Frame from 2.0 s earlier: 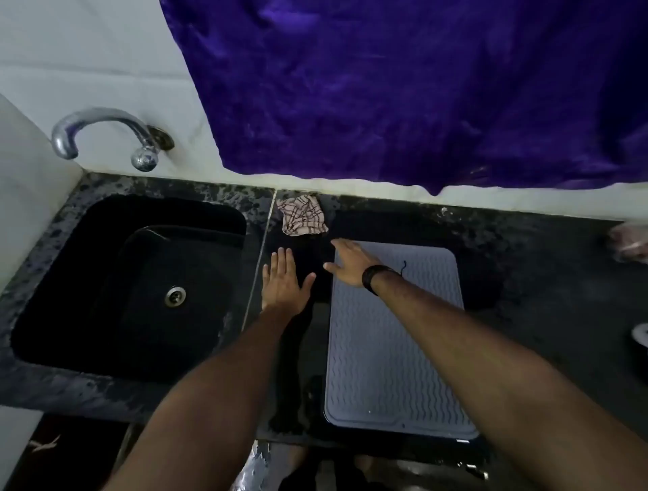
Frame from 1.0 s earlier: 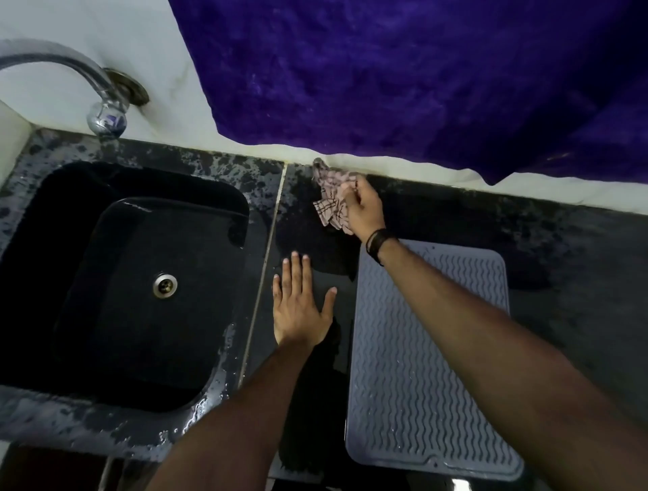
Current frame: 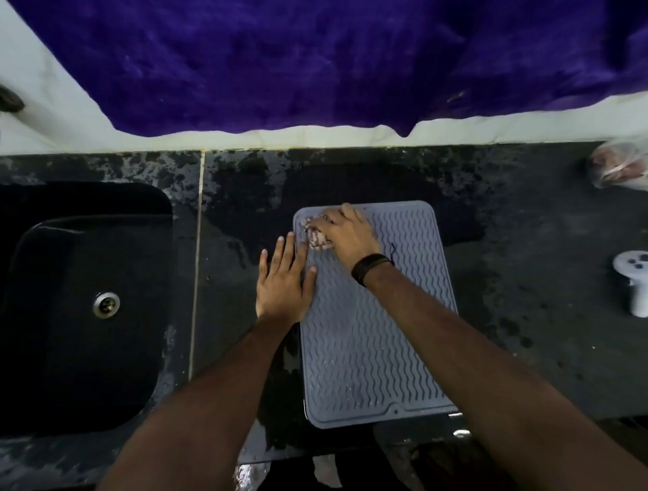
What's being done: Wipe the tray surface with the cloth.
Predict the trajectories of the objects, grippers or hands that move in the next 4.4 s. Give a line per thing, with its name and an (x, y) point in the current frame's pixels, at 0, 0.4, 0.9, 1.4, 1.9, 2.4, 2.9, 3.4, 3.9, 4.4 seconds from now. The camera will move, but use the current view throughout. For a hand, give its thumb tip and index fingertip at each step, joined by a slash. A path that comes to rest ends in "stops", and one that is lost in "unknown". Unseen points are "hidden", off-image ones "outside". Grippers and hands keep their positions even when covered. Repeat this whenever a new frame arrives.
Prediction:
pink checkered cloth: (322, 232) (350, 217) (341, 250) (325, 231) (344, 328) (340, 355) (333, 354) (357, 429) (340, 424) (327, 421)
left hand: (310, 268)/(299, 240) (310, 268)/(300, 239) (307, 267)/(300, 239) (302, 264)/(297, 238) (302, 266)/(297, 239) (307, 266)/(297, 239) (318, 292)/(304, 262) (311, 308)/(301, 279) stops
right hand: (333, 232)/(315, 217) (362, 225)/(351, 206) (350, 257)/(334, 236) (334, 235)/(321, 213) (352, 351)/(337, 320) (348, 371)/(332, 340) (344, 375)/(326, 339) (379, 460)/(349, 423) (359, 446)/(330, 415) (346, 443)/(321, 413)

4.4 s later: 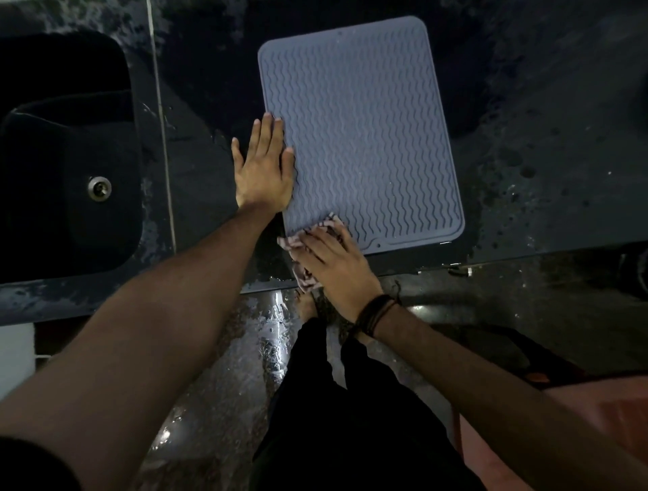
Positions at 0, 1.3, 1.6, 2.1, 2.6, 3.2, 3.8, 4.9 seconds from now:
pink checkered cloth: (307, 253) (329, 172) (360, 243) (324, 230) (311, 226) (328, 170) (322, 190) (340, 224)
left hand: (285, 150)/(274, 121) (284, 147)/(273, 119) (283, 147)/(272, 119) (282, 148)/(268, 120) (283, 148)/(268, 120) (281, 148)/(266, 120) (281, 149)/(268, 122) (274, 147)/(258, 122)
right hand: (324, 267)/(300, 246) (341, 194)/(320, 158) (380, 261)/(348, 235) (337, 249)/(315, 229) (322, 239)/(299, 220) (339, 191)/(318, 153) (335, 211)/(318, 174) (356, 236)/(328, 215)

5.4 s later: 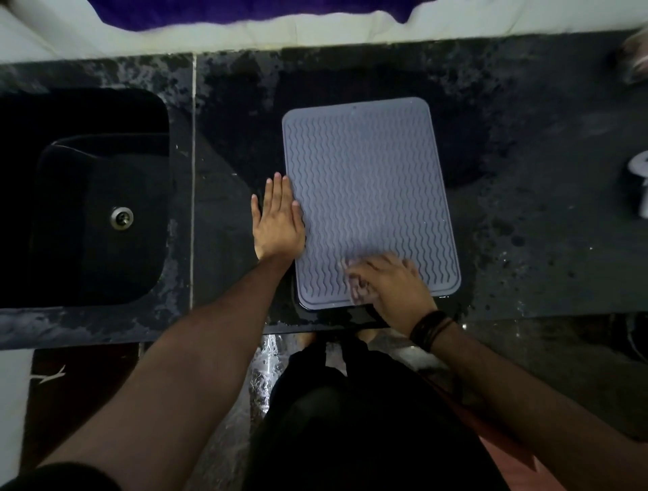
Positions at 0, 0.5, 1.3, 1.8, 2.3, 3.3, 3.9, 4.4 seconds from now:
pink checkered cloth: (360, 280) (338, 238) (341, 209) (332, 144) (313, 120) (337, 186) (321, 264) (365, 256)
right hand: (378, 293)/(352, 269) (353, 251)/(330, 221) (355, 224)/(335, 193) (348, 162)/(331, 131) (332, 121)/(314, 103) (347, 208)/(338, 177) (332, 274)/(319, 250) (381, 277)/(364, 246)

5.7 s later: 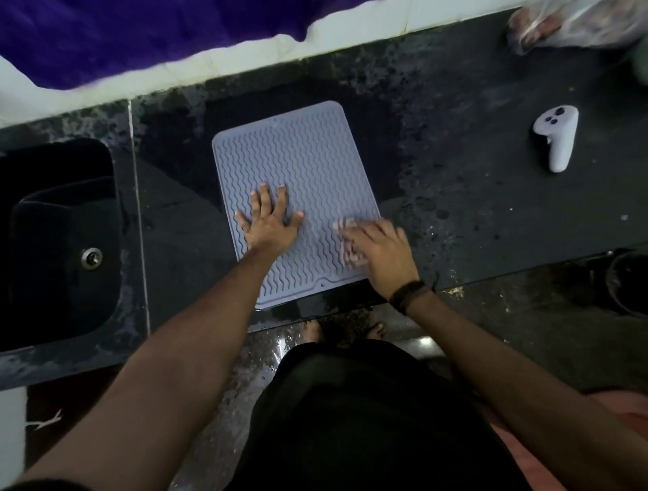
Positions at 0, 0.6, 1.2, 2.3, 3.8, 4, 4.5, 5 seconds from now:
pink checkered cloth: (353, 242) (355, 244) (340, 232) (351, 274) (310, 177) (310, 185) (324, 198) (298, 161)
left hand: (300, 212)/(280, 187) (302, 215)/(279, 187) (298, 213)/(280, 189) (297, 211)/(278, 187) (293, 208)/(276, 186) (289, 199)/(272, 181) (284, 177)/(268, 156) (284, 178)/(267, 158)
right hand: (370, 256)/(348, 234) (370, 263)/(355, 233) (354, 246)/(338, 222) (369, 283)/(346, 267) (329, 192)/(309, 166) (330, 197)/(308, 174) (333, 201)/(317, 188) (312, 167)/(293, 148)

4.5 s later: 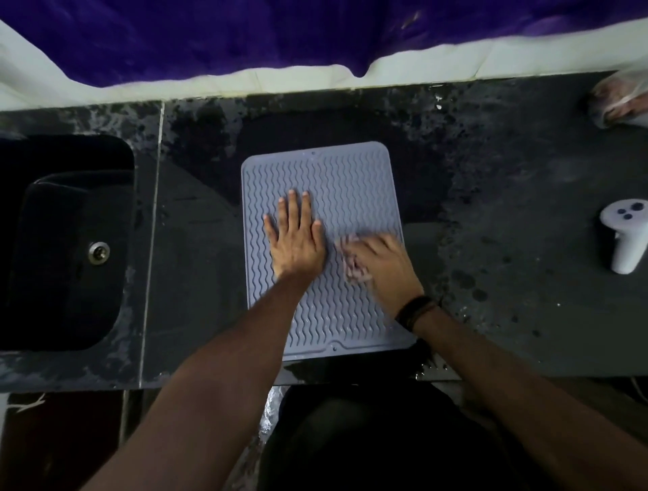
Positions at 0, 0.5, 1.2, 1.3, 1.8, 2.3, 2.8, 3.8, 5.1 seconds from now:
pink checkered cloth: (354, 259) (332, 207) (363, 171) (364, 198) (367, 207) (384, 308) (361, 339) (400, 350) (245, 191)
left hand: (313, 221)/(300, 194) (313, 221)/(298, 195) (319, 219)/(301, 195) (319, 219)/(301, 195) (319, 220)/(301, 195) (319, 220)/(302, 195) (319, 221)/(301, 196) (319, 220)/(299, 196) (270, 228)/(251, 206)
right hand: (364, 267)/(348, 244) (346, 217)/(329, 192) (378, 179)/(366, 157) (370, 210)/(366, 186) (378, 221)/(371, 193) (393, 326)/(383, 288) (378, 363)/(360, 326) (421, 371)/(395, 334) (249, 187)/(242, 169)

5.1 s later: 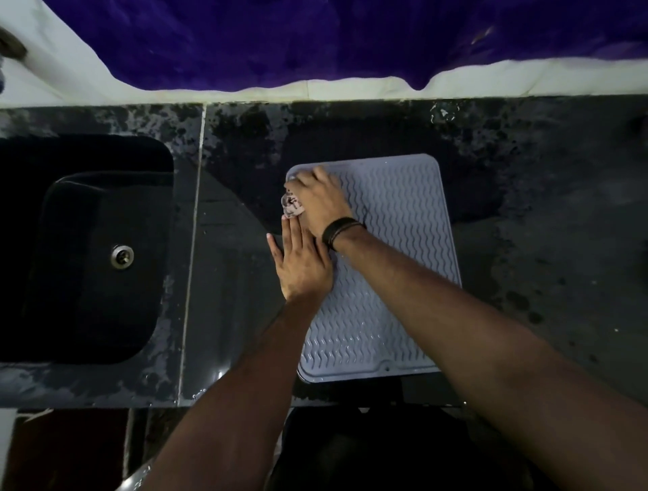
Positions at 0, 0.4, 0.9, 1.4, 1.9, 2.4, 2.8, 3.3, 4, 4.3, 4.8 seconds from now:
pink checkered cloth: (294, 201) (373, 172) (337, 269) (324, 290) (314, 350) (361, 336) (372, 380) (346, 392) (324, 372) (307, 351) (360, 348)
left hand: (316, 240)/(296, 217) (316, 235)/(298, 213) (296, 239)/(290, 211) (297, 239)/(292, 212) (298, 239)/(291, 212) (308, 266)/(295, 238) (305, 272)/(284, 243) (301, 284)/(287, 255) stops
right hand: (300, 197)/(291, 178) (384, 184)/(376, 161) (350, 289)/(336, 253) (339, 317)/(326, 282) (332, 369)/(311, 332) (379, 357)/(364, 319) (390, 389)/(367, 359) (368, 402)/(341, 370) (334, 397)/(322, 354) (311, 375)/(311, 336) (358, 373)/(364, 335)

